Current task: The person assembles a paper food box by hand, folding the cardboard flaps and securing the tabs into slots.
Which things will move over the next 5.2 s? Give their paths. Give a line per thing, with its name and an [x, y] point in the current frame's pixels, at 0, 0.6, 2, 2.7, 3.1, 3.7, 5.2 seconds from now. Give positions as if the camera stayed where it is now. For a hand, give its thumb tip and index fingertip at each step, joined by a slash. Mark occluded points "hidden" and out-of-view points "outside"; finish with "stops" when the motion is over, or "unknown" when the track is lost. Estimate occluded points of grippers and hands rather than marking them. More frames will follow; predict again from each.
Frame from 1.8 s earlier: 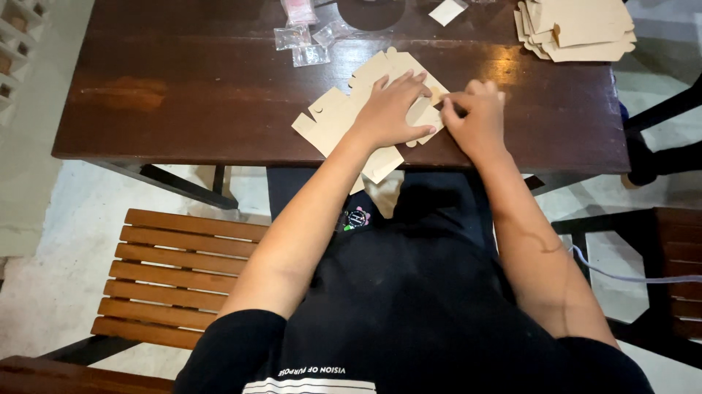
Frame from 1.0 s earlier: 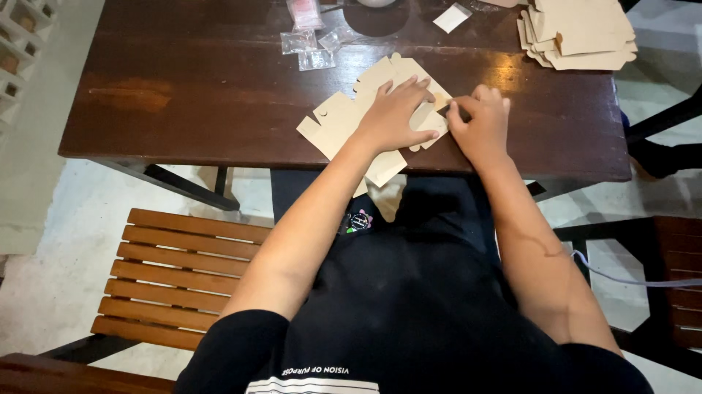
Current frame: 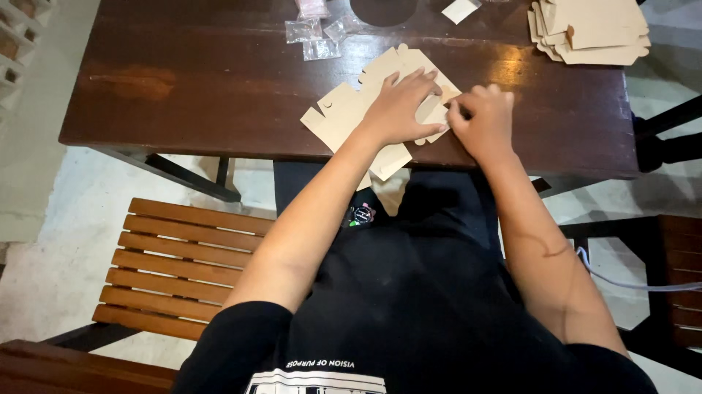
left hand: [444, 129]/[439, 99] [442, 131]/[438, 101] [435, 260]/[456, 250] [430, 224]/[439, 181] [419, 220]/[426, 230] [431, 132]/[441, 106] [442, 124]/[442, 93]
right hand: [455, 103]/[452, 110] [464, 97]/[462, 100] [446, 102]/[446, 103] [443, 103]/[444, 102] [444, 104]/[444, 102] [446, 105]/[445, 107] [455, 93]/[454, 96]

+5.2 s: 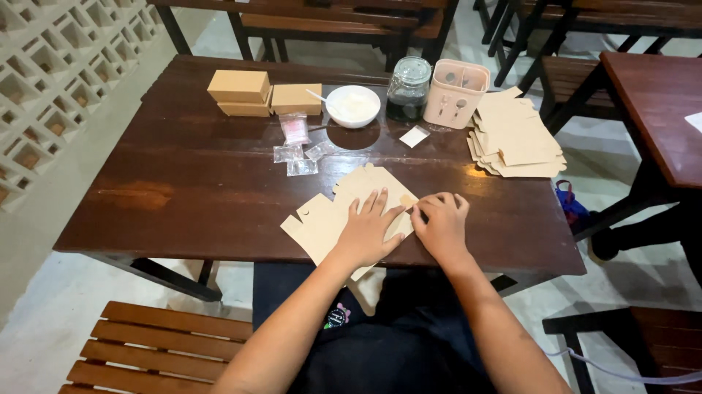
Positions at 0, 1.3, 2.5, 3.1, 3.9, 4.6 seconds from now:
flat die-cut cardboard box blank: [348, 219] [348, 217] [368, 234] [367, 233] [370, 233] [370, 228]
left hand: [404, 236]/[403, 209] [408, 216]/[402, 191] [411, 197]/[405, 187] [411, 195]/[405, 182] [411, 203]/[408, 185] [407, 206]/[411, 186]

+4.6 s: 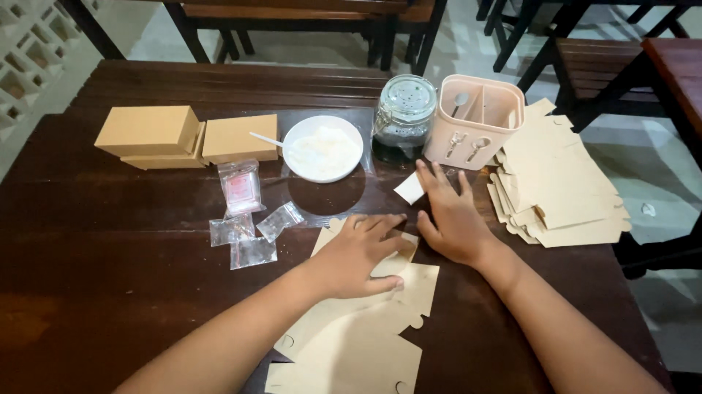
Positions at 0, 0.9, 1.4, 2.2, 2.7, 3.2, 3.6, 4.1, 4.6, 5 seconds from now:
left hand: [402, 281]/[406, 246] [400, 265]/[396, 237] [400, 264]/[398, 235] [401, 263]/[398, 236] [401, 263]/[398, 234] [400, 263]/[396, 234] [400, 264]/[397, 235] [398, 258]/[395, 231] [389, 252]/[380, 228] [392, 259]/[389, 231]
right hand: [421, 214]/[415, 166] [427, 215]/[418, 169] [424, 224]/[411, 174] [415, 237]/[400, 185] [408, 239]/[394, 189] [409, 235]/[392, 187] [413, 236]/[395, 186] [431, 220]/[419, 183] [406, 249]/[401, 246] [407, 251]/[403, 251]

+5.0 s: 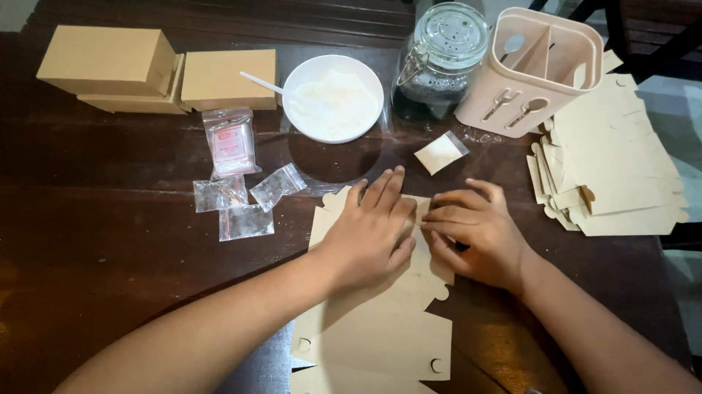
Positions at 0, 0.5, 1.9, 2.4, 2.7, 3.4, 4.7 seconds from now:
left hand: [413, 240]/[410, 206] [413, 240]/[411, 207] [416, 240]/[412, 192] [414, 228]/[408, 219] [414, 228]/[408, 224] [416, 228]/[413, 222] [419, 225]/[414, 222]
right hand: [429, 230]/[424, 229] [428, 230]/[426, 232] [429, 223]/[430, 193] [422, 233]/[432, 222] [420, 229]/[430, 239] [429, 218]/[436, 236] [421, 236]/[439, 249]

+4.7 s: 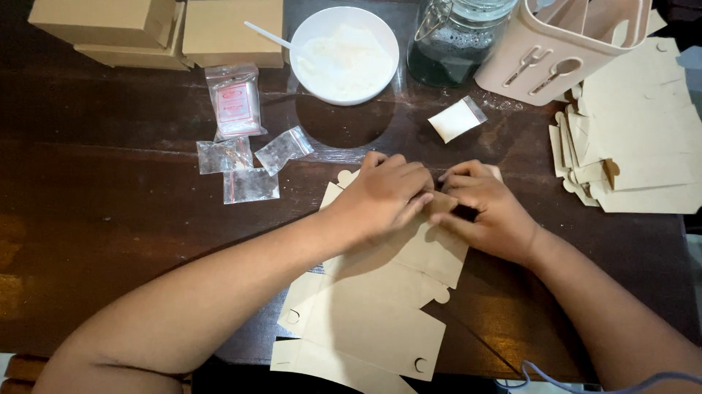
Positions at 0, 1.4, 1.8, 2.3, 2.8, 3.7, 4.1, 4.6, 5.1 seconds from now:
right hand: [431, 209]/[450, 223] [431, 217]/[456, 225] [442, 203]/[451, 224] [441, 198]/[457, 226] [435, 209]/[454, 226] [443, 196]/[452, 224] [435, 206]/[449, 221] [433, 216]/[450, 219] [444, 195]/[457, 215]

